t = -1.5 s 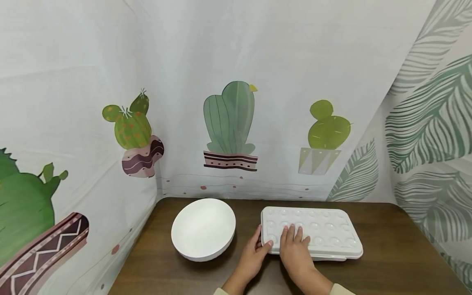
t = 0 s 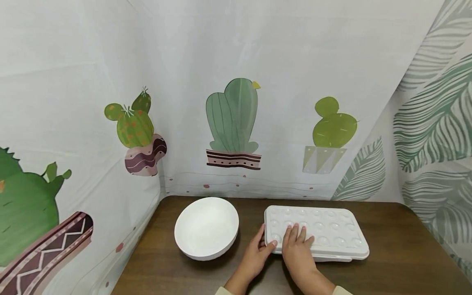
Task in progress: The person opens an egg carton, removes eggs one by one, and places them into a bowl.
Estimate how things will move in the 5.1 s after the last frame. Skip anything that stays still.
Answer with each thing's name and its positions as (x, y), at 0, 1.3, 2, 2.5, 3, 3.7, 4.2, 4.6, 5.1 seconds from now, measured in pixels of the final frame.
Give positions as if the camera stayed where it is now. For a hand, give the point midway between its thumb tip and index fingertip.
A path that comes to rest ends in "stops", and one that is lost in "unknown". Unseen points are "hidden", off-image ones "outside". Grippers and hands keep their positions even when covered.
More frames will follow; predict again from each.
right hand: (282, 234) (283, 235) (283, 236) (283, 241) (291, 242) (303, 240) (309, 241) (313, 241) (315, 241)

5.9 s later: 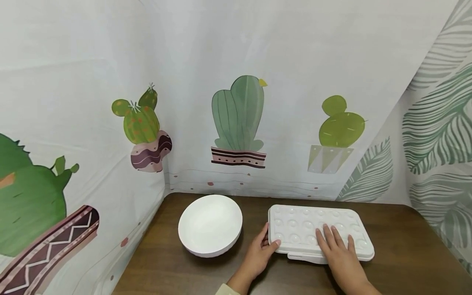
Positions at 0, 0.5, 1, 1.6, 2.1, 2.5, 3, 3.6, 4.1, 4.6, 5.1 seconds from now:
right hand: (320, 242) (320, 243) (319, 244) (319, 245) (320, 245) (320, 243) (320, 245) (321, 243) (326, 238) (332, 229) (346, 223)

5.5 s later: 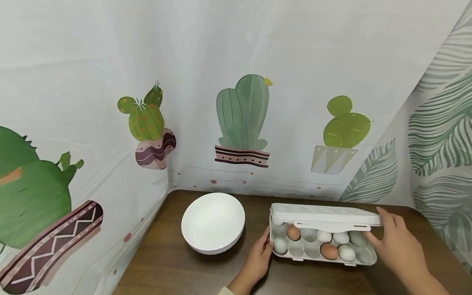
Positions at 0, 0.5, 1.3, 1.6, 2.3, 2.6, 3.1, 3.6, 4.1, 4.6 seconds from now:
white plastic egg carton: (324, 234) (322, 234) (320, 226) (320, 223) (320, 221) stops
right hand: (364, 221) (365, 210) (363, 195) (361, 194) (355, 206) (351, 212) (349, 216) (349, 214) (349, 210) (333, 219)

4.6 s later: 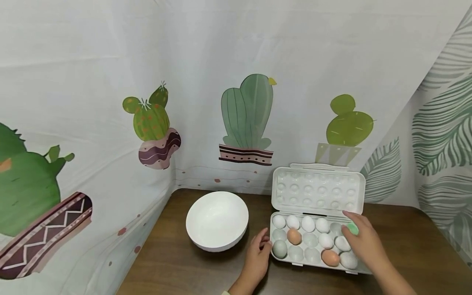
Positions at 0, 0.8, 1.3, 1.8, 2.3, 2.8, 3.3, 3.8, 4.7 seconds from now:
brown egg: (330, 258) (330, 258) (330, 257) (330, 255) (320, 235) (305, 226) (295, 220) (285, 220) (281, 223)
left hand: (263, 233) (263, 232) (263, 233) (264, 233) (265, 225) (268, 216) (268, 212) (271, 215) (275, 220)
right hand: (336, 218) (321, 249) (319, 255) (321, 251) (312, 232) (299, 224) (290, 217) (280, 218) (277, 221)

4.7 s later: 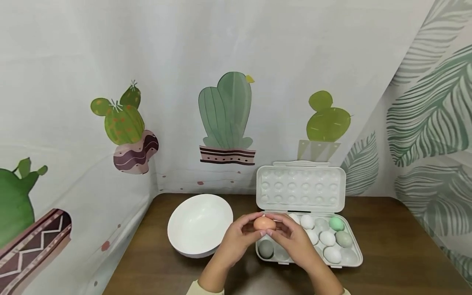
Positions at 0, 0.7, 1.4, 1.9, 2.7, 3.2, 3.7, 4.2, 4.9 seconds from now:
brown egg: (265, 224) (258, 221) (240, 213) (228, 211) (220, 216) (221, 222) (220, 227) (219, 229) (216, 229)
left hand: (259, 221) (252, 217) (236, 210) (225, 205) (217, 213) (219, 220) (220, 225) (218, 226) (212, 222)
right hand: (261, 222) (263, 220) (260, 227) (258, 231) (257, 239) (257, 241) stops

